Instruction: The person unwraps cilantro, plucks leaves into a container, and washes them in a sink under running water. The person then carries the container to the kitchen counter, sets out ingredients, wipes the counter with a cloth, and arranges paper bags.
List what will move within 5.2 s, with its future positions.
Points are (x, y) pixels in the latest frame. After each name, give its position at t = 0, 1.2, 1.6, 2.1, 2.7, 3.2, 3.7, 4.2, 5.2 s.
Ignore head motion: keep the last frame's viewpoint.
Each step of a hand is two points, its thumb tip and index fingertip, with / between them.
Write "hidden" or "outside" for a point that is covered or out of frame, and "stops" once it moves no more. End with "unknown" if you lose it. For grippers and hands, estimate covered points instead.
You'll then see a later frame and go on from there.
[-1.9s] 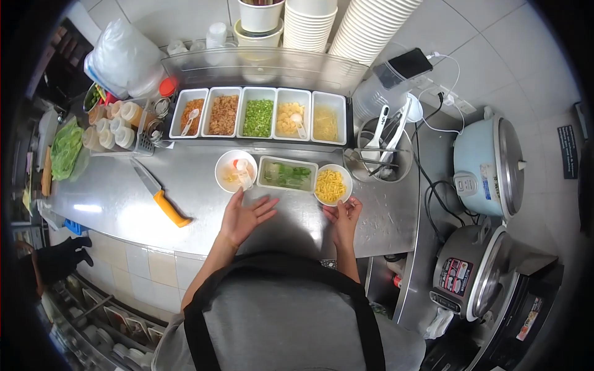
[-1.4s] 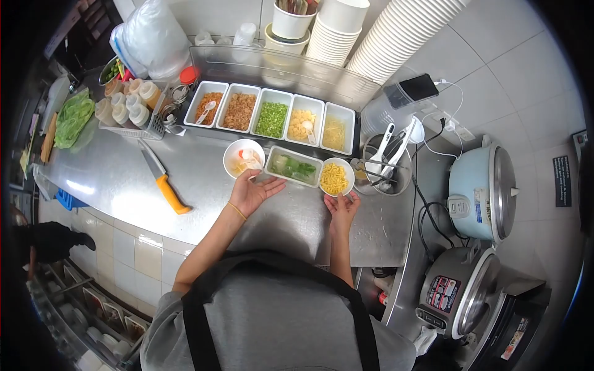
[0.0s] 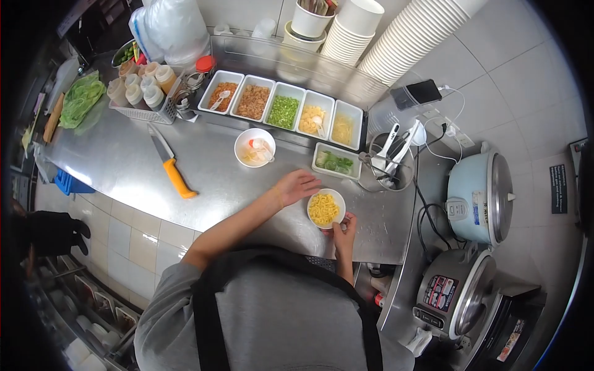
white bowl of yellow shreds: (326, 208) (293, 159) (293, 159) (293, 159) (293, 159) (293, 159) (293, 159) (293, 159) hidden
pale pink cloth: hidden hidden (52, 118) (60, 113) (84, 204) (264, 222) (395, 220) (283, 205) (105, 170)
left hand: (304, 172)/(307, 173) (107, 163)/(108, 157) (59, 140)/(59, 136) (66, 130)/(65, 125) (98, 233)/(103, 231) (197, 255)/(211, 248) (240, 270)/(246, 258) (201, 282)/(204, 269) (85, 265)/(84, 259)
right hand: (334, 223)/(343, 213) (277, 182)/(276, 185) (122, 186)/(123, 189) (105, 210)/(110, 208) (115, 211)/(113, 201) (249, 210)/(274, 206) (389, 207)/(404, 214) (274, 218)/(276, 198) (102, 175)/(105, 156)

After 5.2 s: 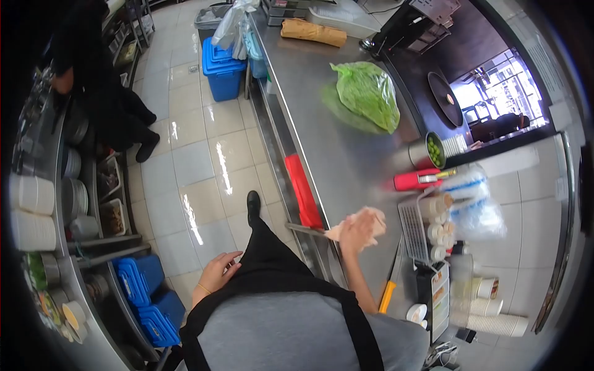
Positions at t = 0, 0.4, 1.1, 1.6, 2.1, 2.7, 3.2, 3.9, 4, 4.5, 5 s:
pale pink cloth: (360, 225) (314, 80) (322, 57) (328, 56) stops
red plastic bag: (303, 191) (303, 191) (303, 191) (303, 191) (307, 173) (303, 170) (298, 166) stops
stack of brown paper bags: hidden hidden hidden hidden (296, 182) (308, 180) (311, 179) (311, 179) (313, 180) (316, 183) (314, 179)
left hand: (240, 266)/(241, 254) (237, 178)/(236, 166) (221, 169)/(222, 159) (196, 183)/(199, 176) (294, 173)/(287, 164) (323, 180)/(323, 185) (302, 185)/(300, 179) (292, 186)/(275, 184) (289, 185)/(274, 184) (291, 185)/(277, 184) (269, 190)/(269, 187)
right hand: (347, 217)/(367, 212) (299, 75)/(317, 68) (314, 58)/(325, 51) (248, 153)/(254, 153) (327, 195)/(321, 191) (316, 180)/(314, 176) (322, 166)/(321, 164) stops

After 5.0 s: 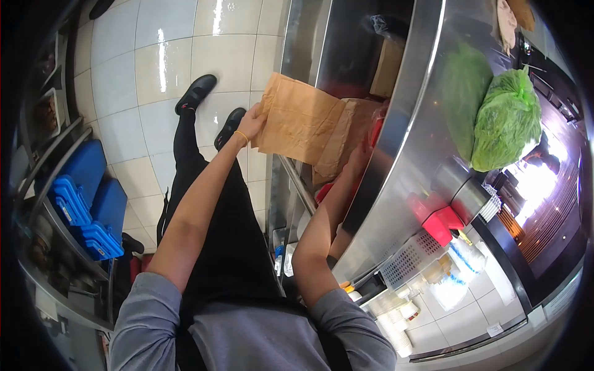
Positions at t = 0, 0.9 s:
brown paper bag: (297, 119) (238, 75)
stack of brown paper bags: (345, 141) (320, 124)
left hand: (267, 115)/(269, 106) (237, 89)/(238, 75)
right hand: (373, 140)/(369, 127) (322, 136)/(332, 141)

